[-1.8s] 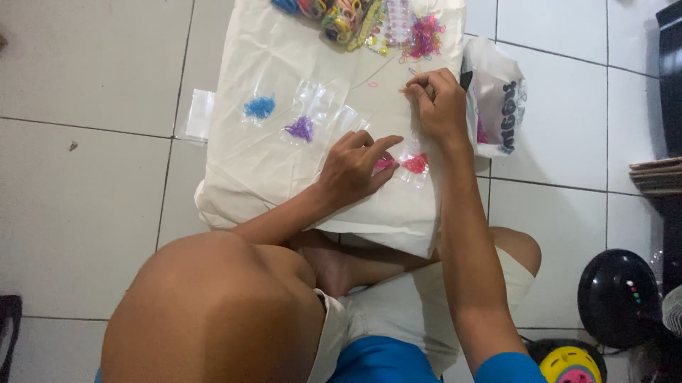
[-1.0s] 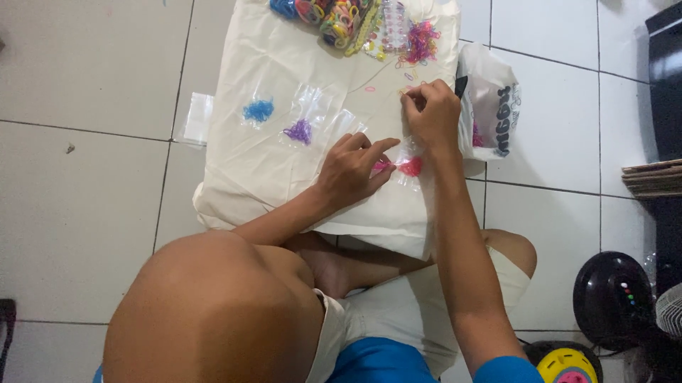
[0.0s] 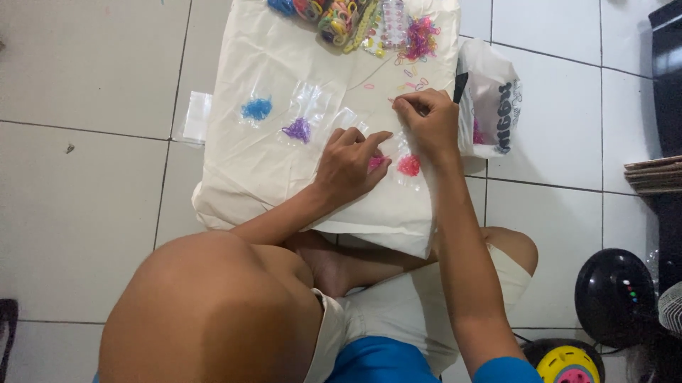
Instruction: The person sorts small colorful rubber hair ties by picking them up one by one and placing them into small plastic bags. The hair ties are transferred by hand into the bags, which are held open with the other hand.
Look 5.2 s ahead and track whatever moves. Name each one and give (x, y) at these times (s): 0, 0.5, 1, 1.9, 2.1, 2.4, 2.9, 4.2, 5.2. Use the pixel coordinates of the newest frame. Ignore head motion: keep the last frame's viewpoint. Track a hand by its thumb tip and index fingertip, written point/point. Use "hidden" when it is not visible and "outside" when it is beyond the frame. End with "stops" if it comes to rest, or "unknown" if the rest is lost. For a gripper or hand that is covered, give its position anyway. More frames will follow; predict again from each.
small clear bag of red hair ties: (409, 163) (409, 163) (409, 163) (409, 163) (409, 163) (409, 163) (409, 163) (409, 163) (397, 153)
small red hair tie: (392, 101) (391, 103) (393, 103) (389, 103) (389, 101) (390, 101) (403, 103) (430, 129) (415, 126)
left hand: (386, 156)/(388, 135) (387, 156)/(388, 135) (387, 156)/(388, 135) (382, 151)/(379, 125) (382, 153)/(377, 124) (383, 154)/(378, 121) (397, 180)/(399, 160) (395, 187)/(393, 176) (388, 153)/(389, 148)
right hand: (399, 103)/(400, 101) (401, 108)/(402, 104) (412, 101)/(415, 100) (395, 102)/(395, 104) (398, 101)/(399, 102) (393, 100)/(394, 99) (406, 106)/(407, 107) (433, 131)/(435, 132) (417, 122)/(414, 128)

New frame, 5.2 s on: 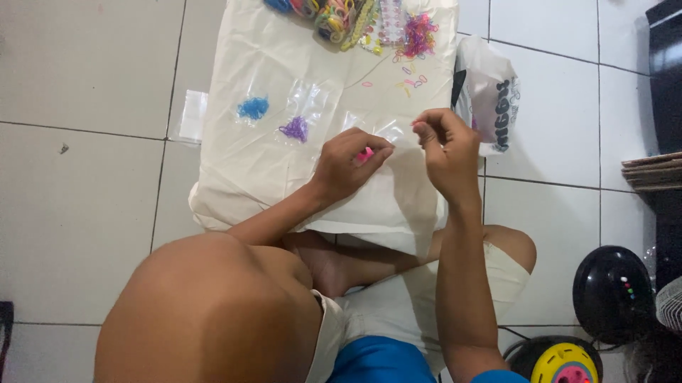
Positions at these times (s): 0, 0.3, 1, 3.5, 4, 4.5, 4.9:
small red hair tie: (415, 124) (410, 140) (406, 151) hidden hidden hidden hidden
right hand: (417, 121)/(414, 127) (411, 132)/(412, 136) (409, 150)/(410, 149) (370, 151)/(379, 135) (377, 150)/(385, 131) (392, 149)/(410, 123) (420, 79)/(419, 75)

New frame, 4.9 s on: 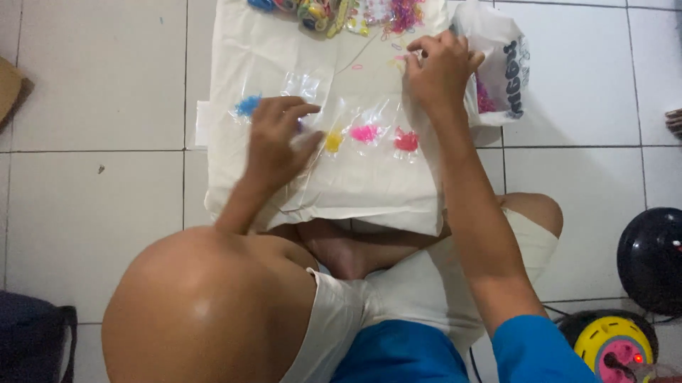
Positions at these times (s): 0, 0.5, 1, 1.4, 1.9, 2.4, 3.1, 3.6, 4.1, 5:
small clear bag of pink hair ties: (365, 131) (365, 131) (365, 131) (365, 131) (365, 131) (365, 131) (354, 134) (354, 133) (358, 133) (368, 149)
small pink hair tie: (357, 66) (357, 66) (357, 66) (357, 66) (349, 72) (380, 97) (383, 118) (367, 123) hidden hidden
left hand: (317, 136)/(315, 111) (329, 116)/(327, 91) (322, 112)/(319, 93) (323, 113)/(320, 94) (354, 124)/(336, 101) (358, 132)/(348, 108) (351, 126)/(353, 119) (356, 129)/(355, 112) (357, 135)/(355, 110) (359, 139)/(357, 120)
right hand: (409, 59)/(408, 55) (388, 59)/(391, 59) (404, 65)/(404, 68) (390, 57)/(389, 57) (352, 72)/(356, 69) (382, 96)/(385, 98) (389, 113)/(388, 114) (382, 116)/(373, 122) (374, 113)/(370, 112) (381, 117)/(381, 124)

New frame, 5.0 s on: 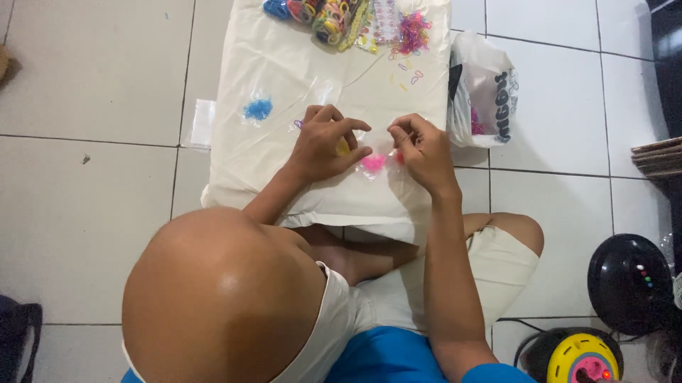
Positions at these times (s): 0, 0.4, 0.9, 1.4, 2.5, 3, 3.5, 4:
small yellow hair tie: (403, 86) (403, 86) (403, 86) (396, 90) hidden (376, 104) (366, 117) hidden
left hand: (368, 148)/(368, 129) (361, 152)/(365, 137) (360, 150)/(362, 136) (359, 149)/(363, 135) (346, 126)/(327, 114) (349, 112)/(340, 103) stops
right hand: (391, 128)/(390, 135) (418, 79)/(418, 66) (412, 70)/(413, 72) (400, 93)/(402, 85) (391, 81)/(397, 82) (379, 97)/(376, 107) (370, 109)/(369, 114) (368, 114)/(359, 112)

